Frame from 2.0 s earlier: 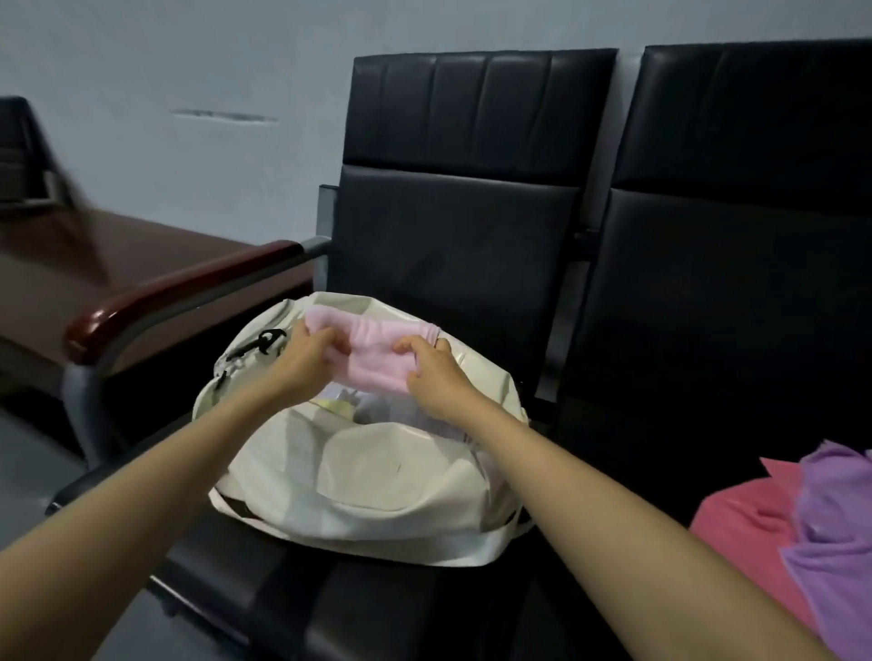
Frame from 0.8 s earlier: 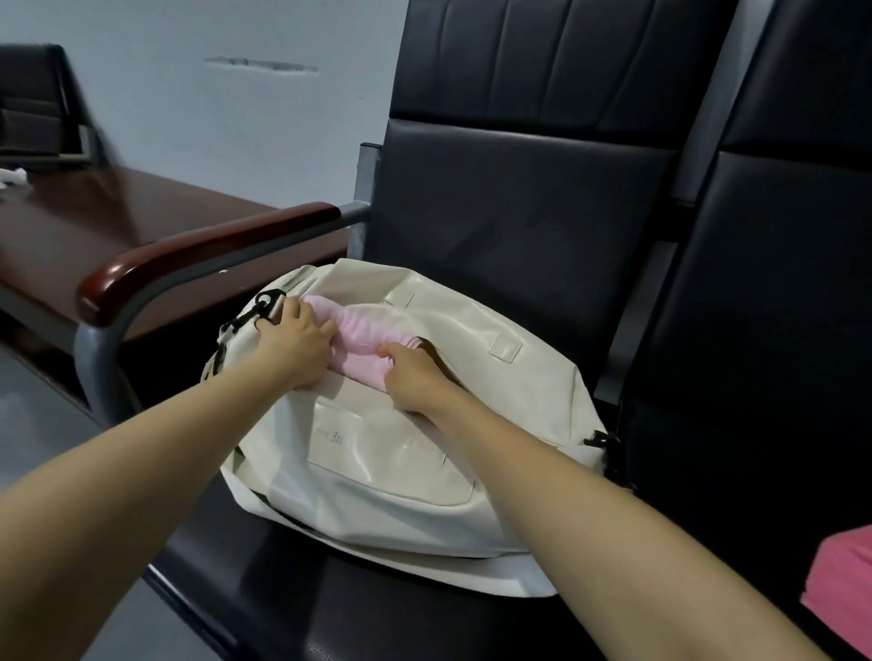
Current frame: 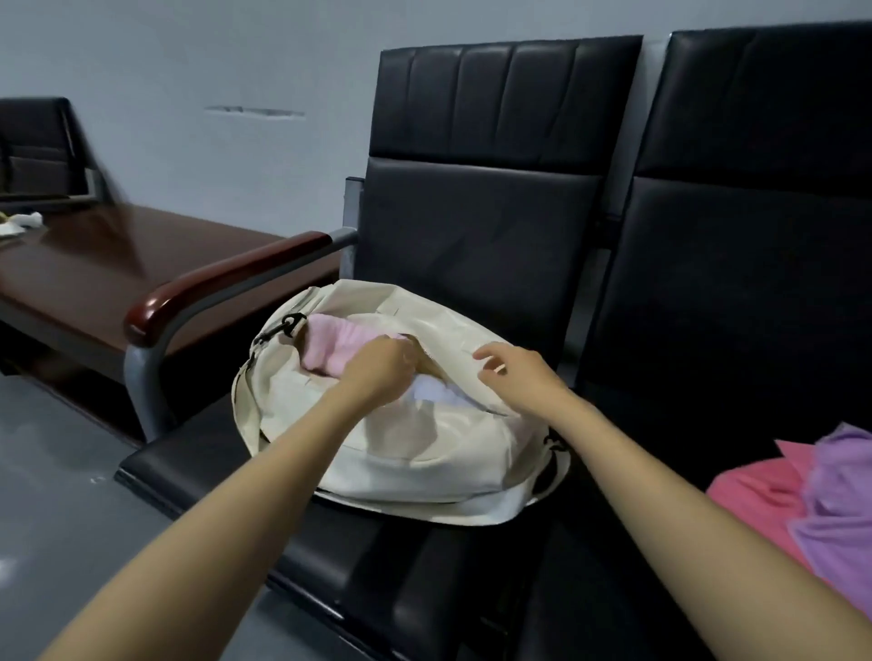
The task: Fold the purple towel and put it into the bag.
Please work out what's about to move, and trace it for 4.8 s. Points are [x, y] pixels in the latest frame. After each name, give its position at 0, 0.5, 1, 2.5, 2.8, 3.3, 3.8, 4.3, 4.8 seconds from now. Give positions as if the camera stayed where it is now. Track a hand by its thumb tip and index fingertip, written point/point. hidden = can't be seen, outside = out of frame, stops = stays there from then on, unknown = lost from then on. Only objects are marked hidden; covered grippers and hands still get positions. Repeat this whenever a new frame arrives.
purple towel: [837, 511] [837, 511] [844, 511] [862, 526] [855, 518] [853, 524] [862, 524] [852, 530] [834, 524]
left hand: [406, 360]/[412, 356] [846, 496]/[847, 483] outside outside/[801, 578] [848, 625]/[812, 592] [843, 567]/[843, 572] outside/[812, 656] [776, 595]/[832, 600] [710, 575]/[704, 559]
right hand: [483, 370]/[472, 357] outside outside [852, 566]/[826, 559] outside outside outside outside outside

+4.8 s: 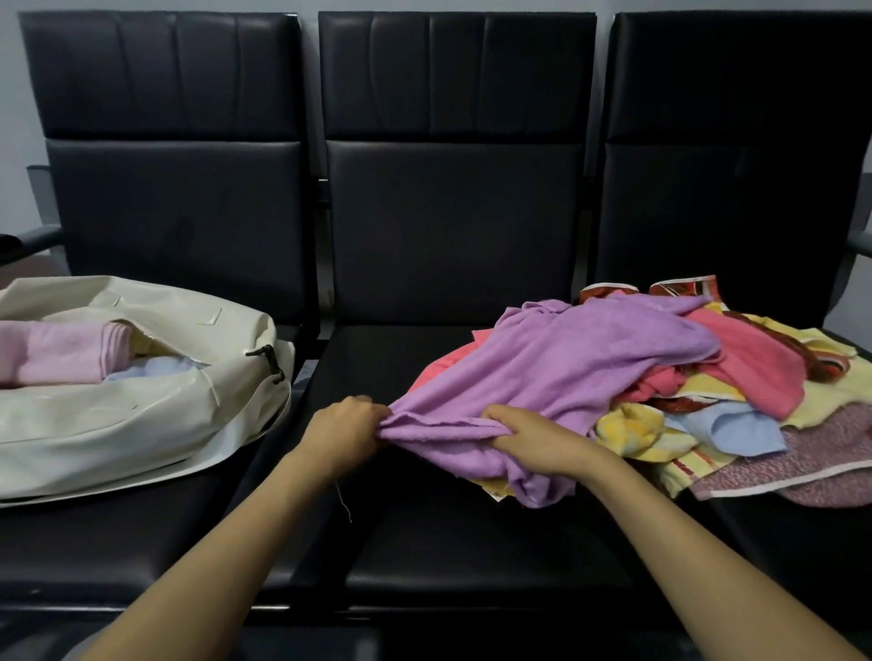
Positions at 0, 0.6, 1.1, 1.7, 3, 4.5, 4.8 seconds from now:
purple towel: [534, 382] [532, 382] [536, 382] [533, 378] [518, 411] [512, 397] [505, 398]
left hand: [385, 428]/[387, 420] [430, 429]/[437, 415] [392, 421]/[397, 413] [454, 432]/[431, 408] [447, 492]/[438, 451] [441, 440]/[436, 418] [437, 444]/[428, 410]
right hand: [487, 430]/[486, 442] [514, 438]/[513, 425] [508, 432]/[495, 437] [535, 435]/[521, 421] [551, 491]/[558, 453] [580, 431]/[558, 391] [576, 438]/[556, 400]

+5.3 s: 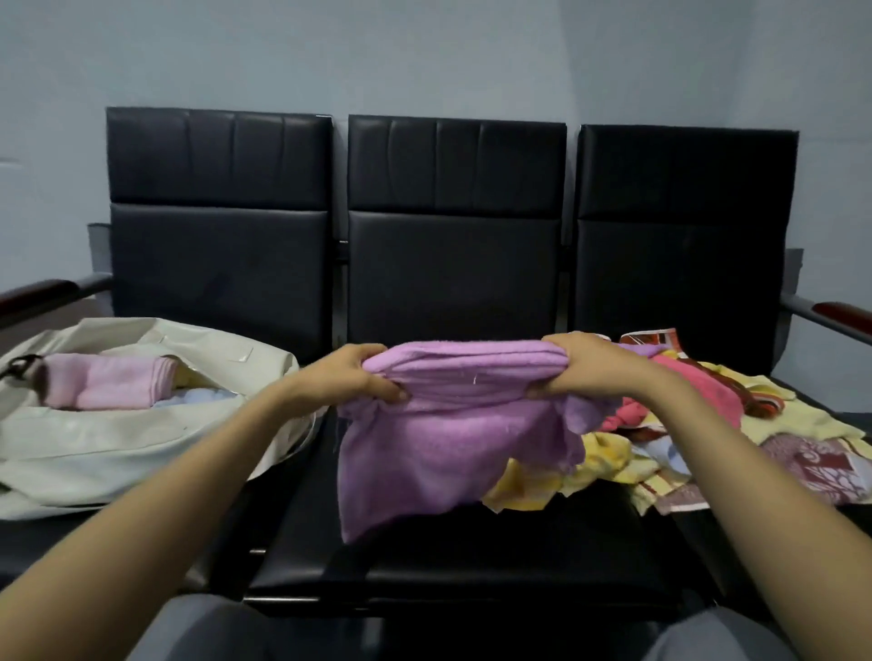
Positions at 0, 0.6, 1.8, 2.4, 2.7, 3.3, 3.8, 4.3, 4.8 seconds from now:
purple towel: [456, 416] [424, 354] [429, 463] [425, 467] [425, 474] [425, 460] [431, 411] [462, 329] [445, 317]
left hand: [407, 404]/[404, 379] [361, 372]/[356, 352] [357, 438]/[361, 442] [338, 403]/[337, 392] [336, 411]/[338, 411] [355, 412]/[353, 408] [335, 342]/[324, 340] [319, 210]/[325, 200] [325, 206]/[331, 199]
right hand: [529, 392]/[530, 370] [508, 356]/[496, 334] [469, 421]/[454, 425] [467, 385]/[465, 393] [462, 409]/[468, 402] [482, 398]/[483, 396] [529, 334]/[542, 330] [594, 213]/[604, 209] [558, 219]/[557, 213]

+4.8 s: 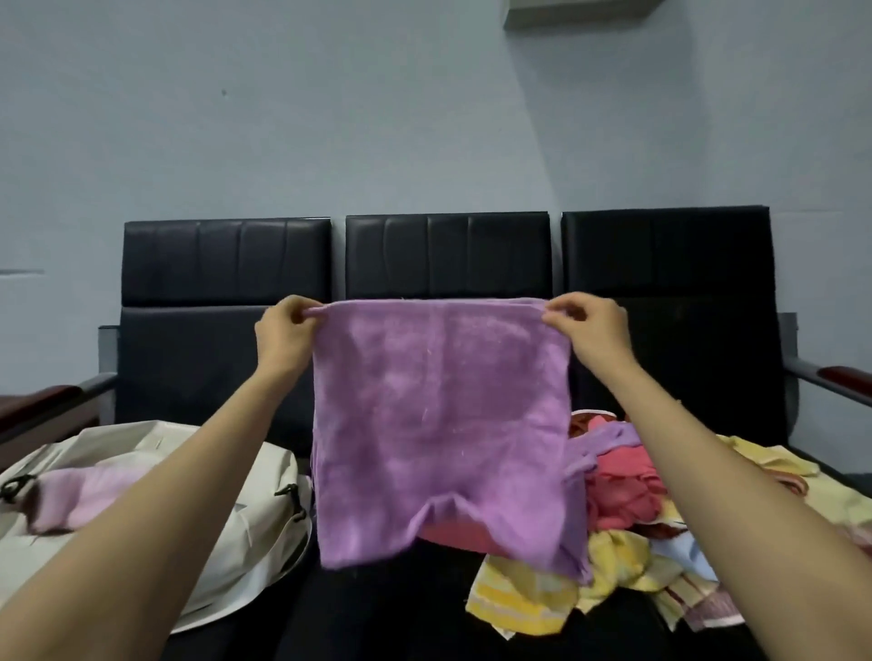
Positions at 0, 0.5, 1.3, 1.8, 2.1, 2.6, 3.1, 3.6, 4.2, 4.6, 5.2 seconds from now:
purple towel: [440, 423] [431, 400] [411, 389] [436, 575] [438, 566] [444, 558] [429, 556] [465, 551] [505, 554] [503, 543] [506, 546]
left hand: [319, 321]/[325, 312] [302, 308]/[308, 302] [292, 348]/[283, 331] [310, 552]/[322, 539] [325, 522]/[335, 509] [345, 503]/[347, 497] [355, 545]/[322, 542] [414, 485]/[421, 470] [477, 512]/[480, 496] [457, 533]/[432, 522] [485, 522]/[464, 528]
right hand: [544, 321]/[542, 314] [550, 292]/[548, 291] [531, 330]/[533, 327] [536, 523]/[535, 520] [526, 495]/[522, 492] [519, 485]/[518, 484] [479, 532]/[474, 512] [497, 535]/[491, 512] [525, 506]/[527, 518] [533, 490]/[534, 474] [536, 512]/[538, 484]

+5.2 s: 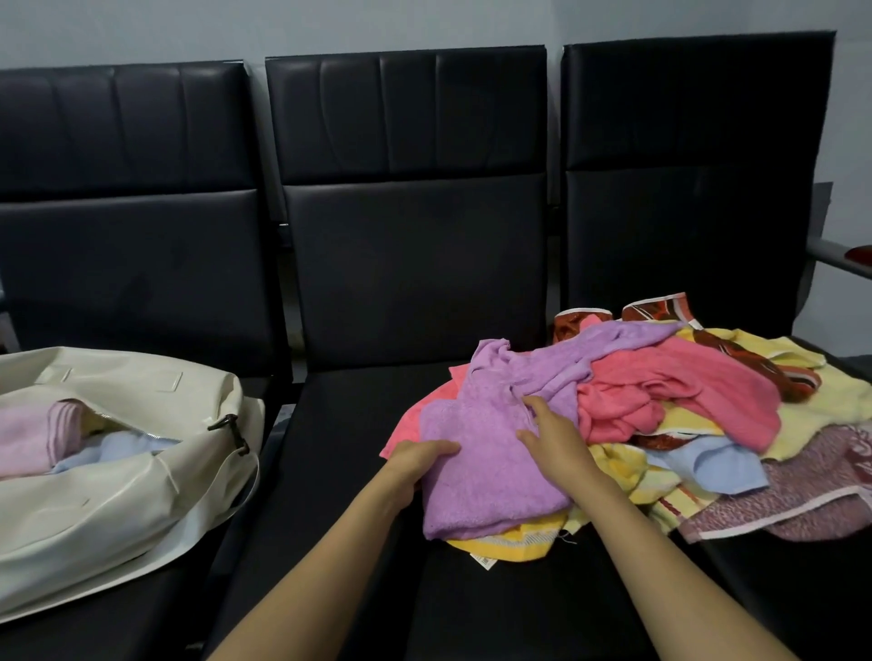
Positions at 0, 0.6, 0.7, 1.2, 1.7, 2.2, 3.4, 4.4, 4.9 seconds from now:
purple towel: [486, 467] [436, 422] [419, 436] [368, 469] [358, 437] [319, 449] outside outside outside
left hand: [462, 445]/[439, 450] [444, 368]/[439, 359] [418, 378]/[414, 375] [372, 489]/[370, 413] [365, 461]/[346, 406] [332, 470]/[333, 440] outside outside outside
right hand: [521, 429]/[524, 398] [496, 404]/[470, 423] [488, 400]/[460, 417] [439, 469]/[434, 412] [471, 429]/[447, 392] [448, 482]/[440, 452] [49, 437]/[82, 405] [26, 436]/[67, 415] [8, 489]/[41, 480]

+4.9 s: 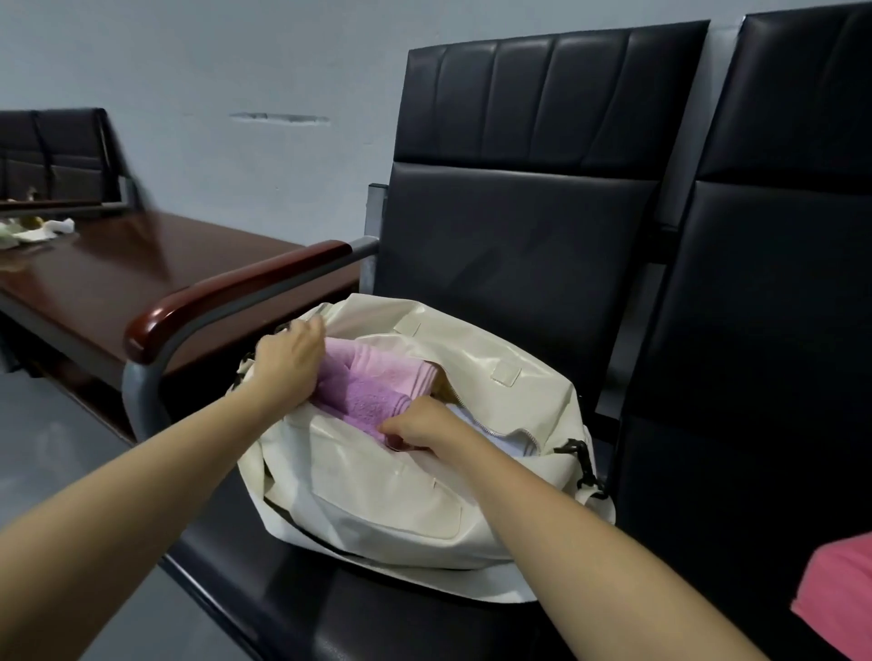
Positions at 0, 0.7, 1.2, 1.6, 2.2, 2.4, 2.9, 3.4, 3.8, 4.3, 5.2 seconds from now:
purple towel: [358, 399] [380, 407] [846, 635] stops
purple towel: outside outside outside outside outside outside [826, 560] [812, 588] [814, 571] [820, 578] [792, 577]
left hand: [301, 353]/[308, 329] [354, 396]/[353, 397] [725, 455]/[710, 449] outside outside outside [859, 631]/[870, 639] outside outside outside outside
right hand: [381, 430]/[398, 429] [436, 417]/[403, 408] outside outside outside outside outside outside outside outside outside

